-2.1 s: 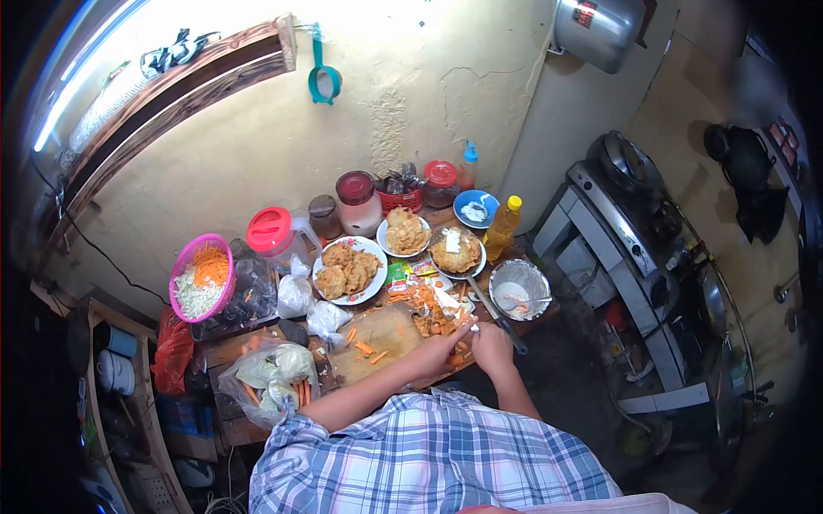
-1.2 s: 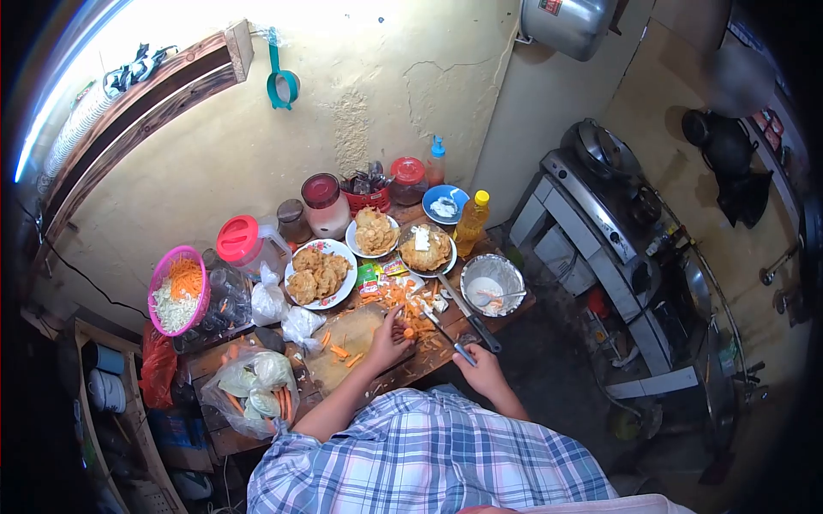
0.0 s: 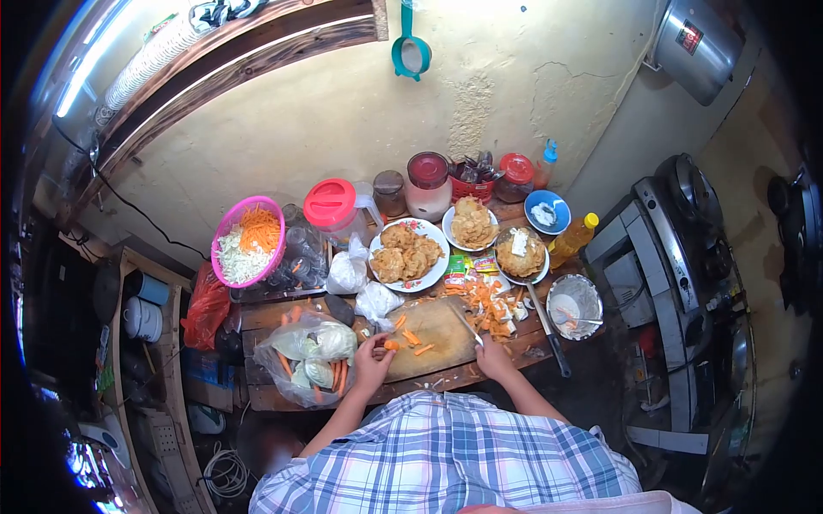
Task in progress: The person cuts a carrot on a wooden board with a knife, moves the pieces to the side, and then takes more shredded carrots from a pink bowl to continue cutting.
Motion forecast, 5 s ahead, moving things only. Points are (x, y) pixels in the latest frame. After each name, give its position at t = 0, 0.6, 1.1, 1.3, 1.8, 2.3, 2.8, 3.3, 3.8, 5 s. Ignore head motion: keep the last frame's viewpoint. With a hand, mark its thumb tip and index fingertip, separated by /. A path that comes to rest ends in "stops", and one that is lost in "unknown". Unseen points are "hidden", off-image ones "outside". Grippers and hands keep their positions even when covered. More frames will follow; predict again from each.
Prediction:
small kitchen knife: (471, 330) (477, 338) (463, 342) (465, 345) (461, 344) (458, 341) (462, 343) (463, 344) (456, 339) (462, 345)
peeled carrot chunk: (391, 344) (447, 333) stops
left hand: (393, 351)/(386, 337) (449, 341)/(448, 329) (450, 341)/(449, 335) stops
right hand: (477, 346)/(483, 344) (477, 354)/(484, 351) (469, 359)/(476, 356) stops

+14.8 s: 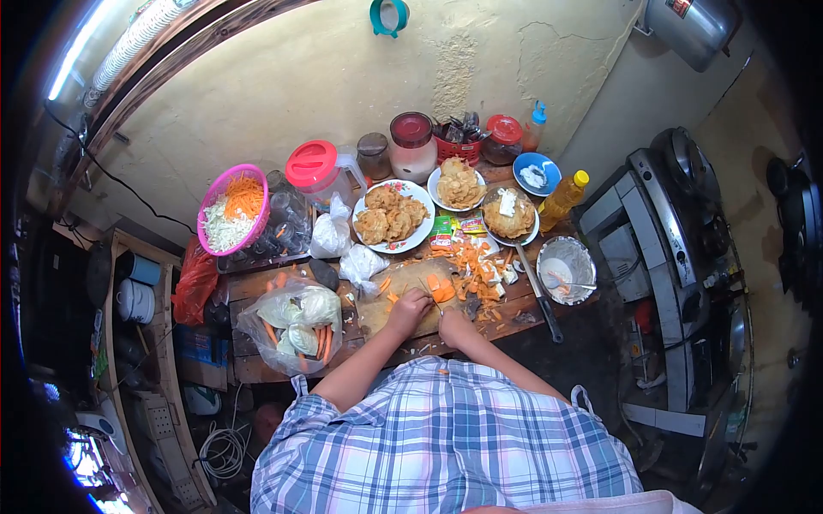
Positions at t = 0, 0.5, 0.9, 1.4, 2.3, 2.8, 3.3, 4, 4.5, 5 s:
small kitchen knife: (435, 302) (434, 303) (440, 310) (480, 302) (479, 299) (483, 304) (495, 309) (458, 325) (470, 315) (456, 318)
bunch of flat carrot slices: (441, 287) (441, 287) (441, 287) (458, 285) (396, 292) stops
carrot slice: hidden hidden hidden hidden hidden hidden hidden (399, 316) (442, 306) (440, 305)
left hand: (431, 307)/(429, 303) (432, 305)/(430, 302) (425, 296)/(418, 286) (446, 295)/(446, 288) (445, 315)/(444, 313) (445, 313)/(445, 310) (460, 300)/(462, 293) (401, 321)/(403, 312) (439, 304)/(437, 297) (438, 319)/(440, 313)
right hand: (443, 318)/(447, 317) (444, 322)/(451, 319) (454, 330)/(457, 326) (480, 325)/(484, 332) (479, 316)/(485, 318) (482, 319)/(488, 319) (494, 325)/(498, 327) (464, 336)/(468, 335) (471, 326)/(476, 328) (460, 331)/(467, 332)

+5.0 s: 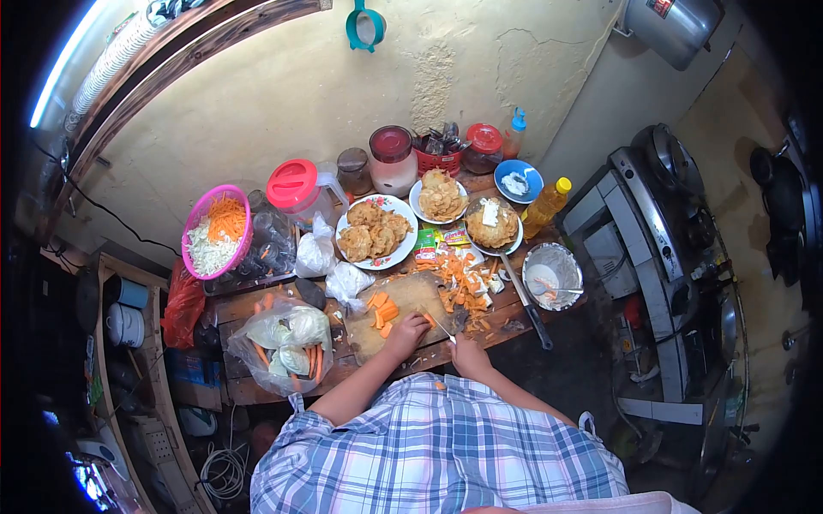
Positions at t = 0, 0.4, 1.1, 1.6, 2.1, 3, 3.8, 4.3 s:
left hand: (426, 333)/(429, 326) (426, 332)/(429, 325) (426, 331)/(428, 325) (426, 332)/(428, 326) (424, 332)/(426, 325) (424, 332)/(423, 327) (427, 335)/(429, 325) (393, 320)/(390, 312)

